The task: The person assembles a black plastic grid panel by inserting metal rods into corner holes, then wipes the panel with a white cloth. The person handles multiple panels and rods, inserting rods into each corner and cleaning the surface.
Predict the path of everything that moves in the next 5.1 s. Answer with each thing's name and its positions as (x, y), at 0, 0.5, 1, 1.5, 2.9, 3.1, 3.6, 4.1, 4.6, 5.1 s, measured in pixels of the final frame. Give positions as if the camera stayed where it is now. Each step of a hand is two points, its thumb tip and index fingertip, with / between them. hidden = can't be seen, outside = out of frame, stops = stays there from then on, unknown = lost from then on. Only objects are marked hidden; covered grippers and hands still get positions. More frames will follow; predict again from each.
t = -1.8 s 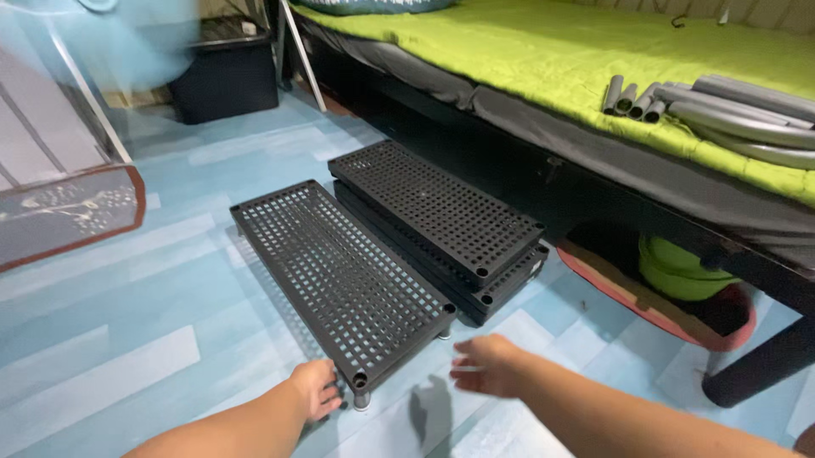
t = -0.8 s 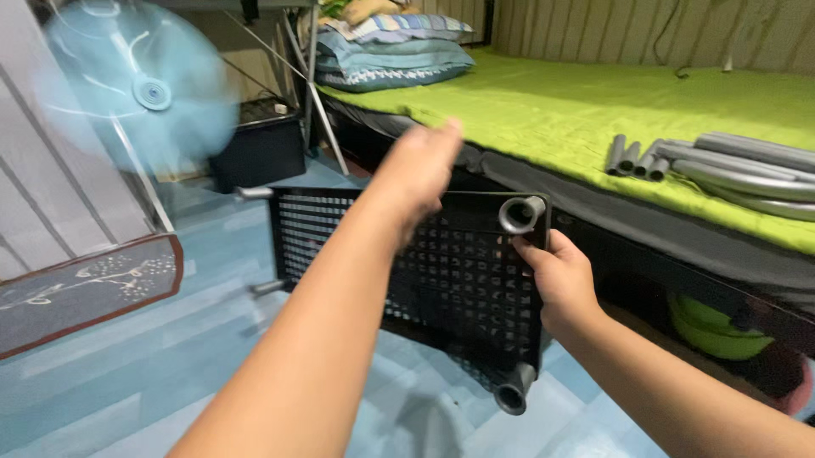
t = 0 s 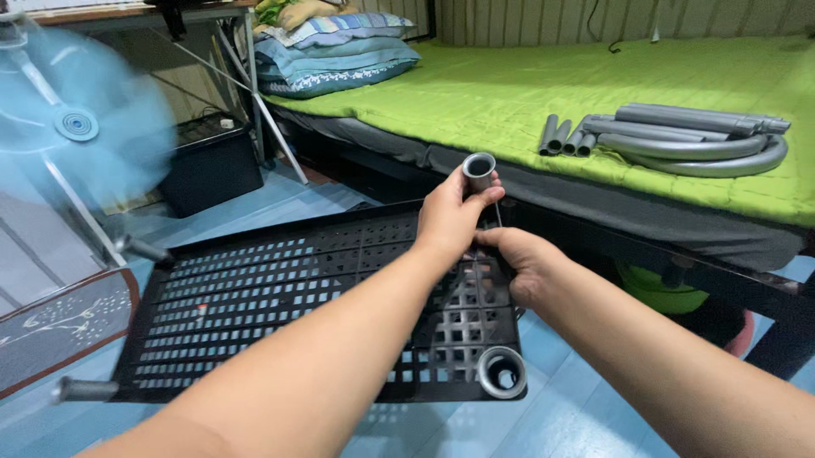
black plastic grid panel: (325, 305) (299, 342) (275, 349) (311, 343) (391, 307) (392, 316) (394, 321) (395, 318) (402, 326) (392, 334)
short gray flared tube foot: (479, 172) (448, 201) (450, 196) (446, 167) (390, 155) (404, 159) (381, 134) (420, 147) (740, 162) (754, 179)
short gray flared tube foot: (502, 373) (452, 413) (495, 401) (445, 403) (477, 396) (505, 410) (494, 431) (524, 414) (526, 423) (518, 427)
short gray flared tube foot: (143, 248) (147, 272) (40, 275) (162, 278) (229, 271) (207, 305) (221, 311) (197, 317) (212, 308) (209, 305)
short gray flared tube foot: (84, 389) (56, 399) (69, 401) (80, 403) hidden hidden hidden hidden hidden hidden
left hand: (498, 193)/(489, 179) (480, 179)/(478, 201) (494, 204)/(480, 220) (469, 166)/(443, 173) (398, 149)/(402, 157) (414, 153)/(409, 156) (392, 131)/(387, 127) (421, 148)/(419, 139) (430, 154)/(426, 149) (432, 165)/(428, 163)
right hand: (471, 233)/(465, 241) (444, 258)/(432, 265) (443, 266)/(434, 271) (442, 273)/(438, 278) (462, 234)/(456, 236) (448, 232)/(441, 230) (452, 148)/(425, 179) (449, 129)/(437, 135) (717, 166)/(756, 164) (741, 188)/(777, 196)

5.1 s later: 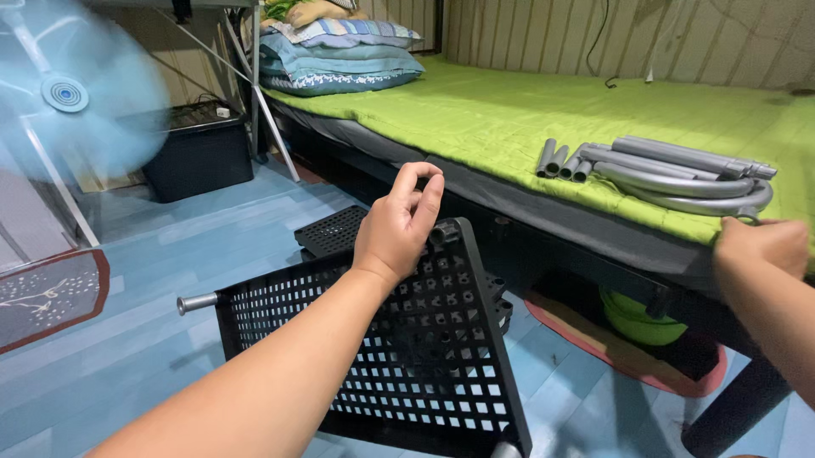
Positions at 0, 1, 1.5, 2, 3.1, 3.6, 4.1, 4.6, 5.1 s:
black plastic grid panel: (382, 346) (371, 361) (366, 331) (285, 271) (265, 285) (270, 280) (257, 277) (263, 278) (242, 283)
short gray flared tube foot: (742, 221) (722, 217) (706, 214) stops
short gray flared tube foot: (506, 452) (489, 448) (482, 446) (444, 242) (442, 211) (451, 196) (463, 183) (476, 169) (491, 153)
short gray flared tube foot: (196, 303) (186, 306) (171, 315) hidden hidden hidden outside outside outside
short gray flared tube foot: hidden hidden hidden outside outside outside outside outside (288, 455)
left hand: (440, 184)/(435, 180) (432, 201)/(428, 196) (396, 166)/(410, 193) (188, 78)/(238, 120) (270, 173)/(233, 145) (273, 165)/(240, 138) (243, 160)/(217, 136) (240, 162)/(210, 136) (208, 156)/(170, 144)
right hand: (729, 228)/(762, 239) (702, 211)/(723, 228) (514, 253)/(502, 261) (435, 196)/(413, 249) (408, 178)/(420, 190) (410, 180)/(429, 187) (401, 155)/(419, 167) (389, 160)/(419, 158) (449, 112)/(464, 126)

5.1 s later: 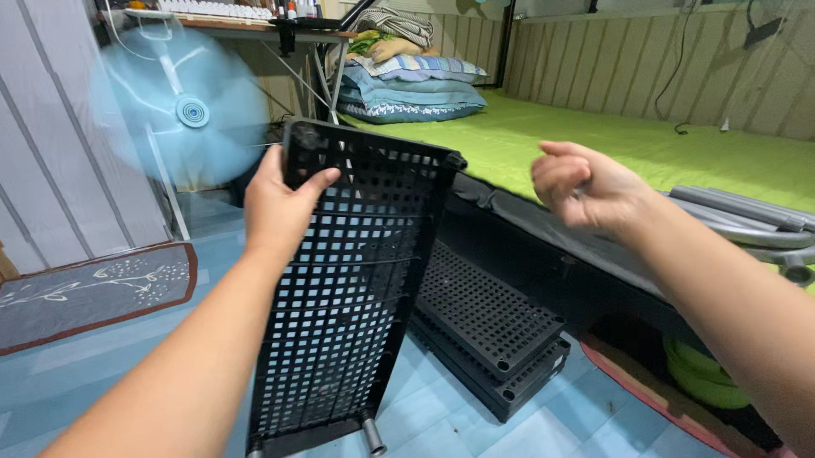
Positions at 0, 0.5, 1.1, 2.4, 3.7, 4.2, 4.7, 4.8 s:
black plastic grid panel: (346, 280) (346, 278) (365, 273) (371, 268) (365, 240) (396, 251) (428, 152) (434, 145)
short gray flared tube foot: (579, 191) (744, 226) (737, 257) outside hidden hidden hidden hidden
short gray flared tube foot: (255, 453) hidden hidden hidden (328, 450) (328, 432) (322, 275) (317, 262)
short gray flared tube foot: (373, 436) (374, 422) hidden hidden (465, 432) (504, 393) (464, 292) (472, 275)
left hand: (338, 172)/(309, 159) (338, 172)/(308, 163) (362, 174)/(328, 167) (363, 173)/(332, 167) (307, 76)/(286, 73) (284, 203)/(266, 219) (344, 273)/(329, 262) (340, 268)/(330, 256)
right hand: (541, 150)/(558, 164) (778, 213)/(743, 227) (748, 271)/(734, 274) outside (464, 320)/(469, 297) (449, 267)/(450, 274) (466, 181)/(467, 183) (475, 173)/(475, 176)

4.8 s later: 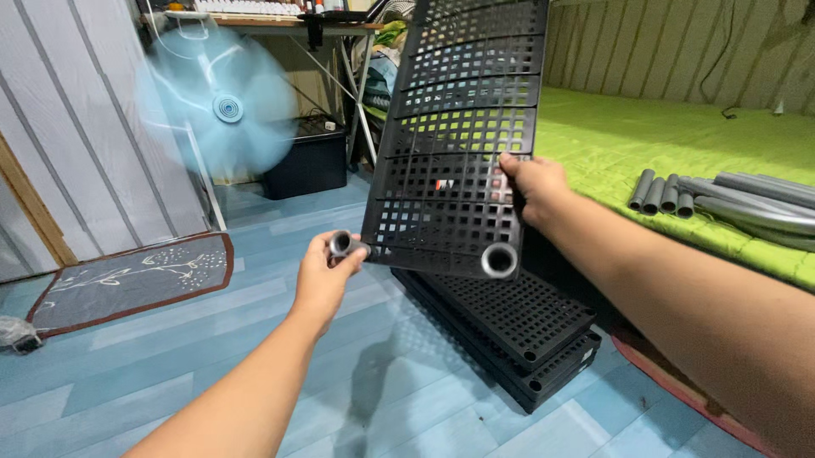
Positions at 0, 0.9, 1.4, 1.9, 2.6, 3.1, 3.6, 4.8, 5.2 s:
black plastic grid panel: (461, 127) (454, 178) (469, 182) (480, 184) (489, 165) (507, 187) (540, 174) (445, 275) (458, 311)
short gray flared tube foot: (344, 244) (307, 213) (303, 219) (321, 227) (318, 222) (346, 184) (398, 252) (474, 257) (437, 252)
short gray flared tube foot: (499, 260) (470, 254) (450, 291) (482, 292) (481, 315) (464, 317) (464, 268) hidden (597, 152)
left hand: (366, 251)/(356, 239) (323, 189)/(319, 206) (318, 191)/(313, 218) (347, 211)/(339, 223) (335, 191)/(331, 211) (376, 163)/(354, 182) (438, 232)/(431, 235) (483, 294)/(465, 268) (465, 263)/(436, 256)
right hand: (502, 155)/(503, 159) (496, 195)/(491, 201) (497, 207)/(494, 215) (515, 212)/(512, 219) (525, 207)/(523, 214) (519, 221)/(520, 226) (540, 198)/(542, 202) (529, 265)/(535, 251) (447, 281)/(460, 273)

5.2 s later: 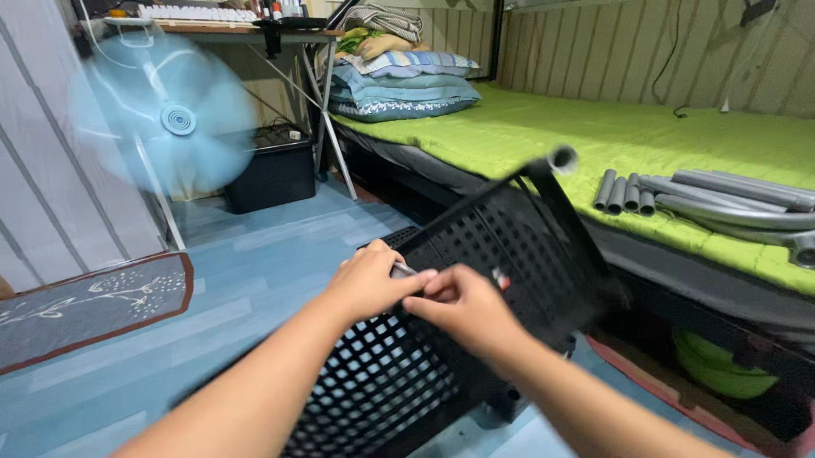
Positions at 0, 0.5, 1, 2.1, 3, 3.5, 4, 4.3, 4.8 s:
black plastic grid panel: (427, 331) (424, 320) (435, 300) (453, 322) (457, 312) (458, 317) (461, 311) (432, 326) (413, 324)
short gray flared tube foot: (402, 270) (533, 250) (780, 207) (782, 240) (791, 244) (798, 246) stops
short gray flared tube foot: (555, 162) (508, 157) (507, 154) (536, 162) (544, 158) (550, 163) (536, 130) (474, 142) (383, 138)
left hand: (431, 279)/(403, 273) (434, 265)/(404, 293) (431, 265)/(410, 298) (448, 278)/(427, 302) (450, 277)/(429, 299) (452, 280)/(432, 299) (422, 278)/(409, 297) (380, 278)/(381, 293) (421, 146)/(413, 118)
right hand: (413, 301)/(427, 291) (526, 281)/(526, 282) (739, 231)/(750, 237) (804, 256)/(784, 264) (767, 282)/(775, 287) (748, 264)/(774, 249) (531, 193)/(553, 169) (505, 182)/(516, 197) (444, 168)/(460, 166)

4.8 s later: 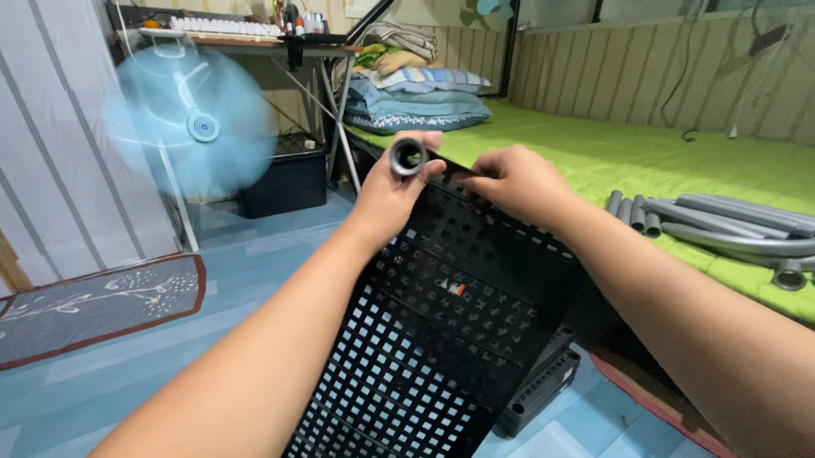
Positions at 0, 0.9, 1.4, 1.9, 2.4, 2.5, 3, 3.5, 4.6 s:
black plastic grid panel: (427, 331) (441, 324) (431, 317) (460, 311) (455, 313) (457, 316) (463, 314) (478, 294) (492, 290)
short gray flared tube foot: (407, 156) (384, 109) (402, 119) (384, 132) (419, 186) (424, 185) (507, 164) (761, 249) hidden
left hand: (443, 165)/(436, 139) (417, 69)/(394, 111) (439, 120)/(415, 110) (414, 121)/(399, 120) (445, 193)/(443, 189) (451, 196)/(446, 186) (479, 221)/(462, 184) (477, 215)/(464, 187) (481, 211)/(475, 189)
right hand: (461, 185)/(476, 184) (437, 158)/(469, 160) (460, 157)/(484, 158) (476, 163)/(503, 164) (448, 170)/(461, 138) (440, 189)/(465, 167) (495, 177)/(514, 163) (745, 256)/(769, 260) (745, 290)/(746, 288)

